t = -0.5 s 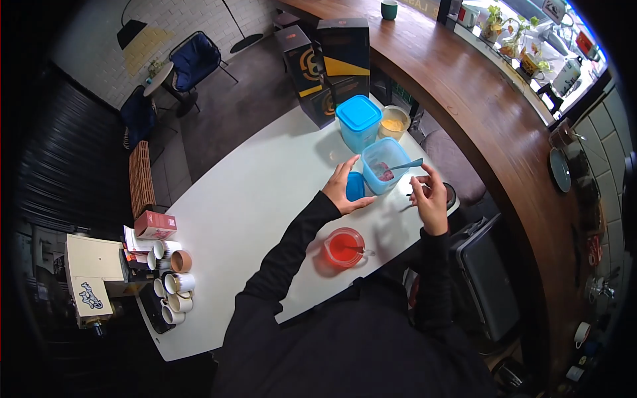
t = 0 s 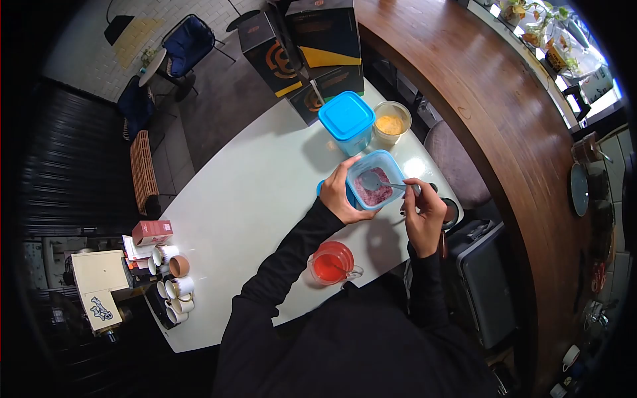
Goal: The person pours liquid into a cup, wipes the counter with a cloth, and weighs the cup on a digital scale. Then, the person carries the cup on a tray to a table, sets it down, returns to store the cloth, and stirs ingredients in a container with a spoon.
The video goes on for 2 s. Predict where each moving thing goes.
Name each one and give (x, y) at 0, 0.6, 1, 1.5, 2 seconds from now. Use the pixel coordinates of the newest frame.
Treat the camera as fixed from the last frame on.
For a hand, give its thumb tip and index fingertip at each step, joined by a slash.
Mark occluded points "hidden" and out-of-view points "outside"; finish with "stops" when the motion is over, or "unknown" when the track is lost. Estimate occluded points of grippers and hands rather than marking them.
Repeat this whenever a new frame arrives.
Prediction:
open translucent blue container: (375, 180) (376, 197) (383, 204) stops
metal spoon: (392, 185) (386, 193) (392, 202) (395, 212) (393, 202)
left hand: (377, 208)/(358, 156) (373, 221)/(364, 173) (378, 226)/(380, 178) stops
right hand: (406, 191)/(406, 182) (401, 215)/(394, 201) (405, 225)/(401, 212) (404, 217)/(403, 212) (410, 226)/(405, 212)

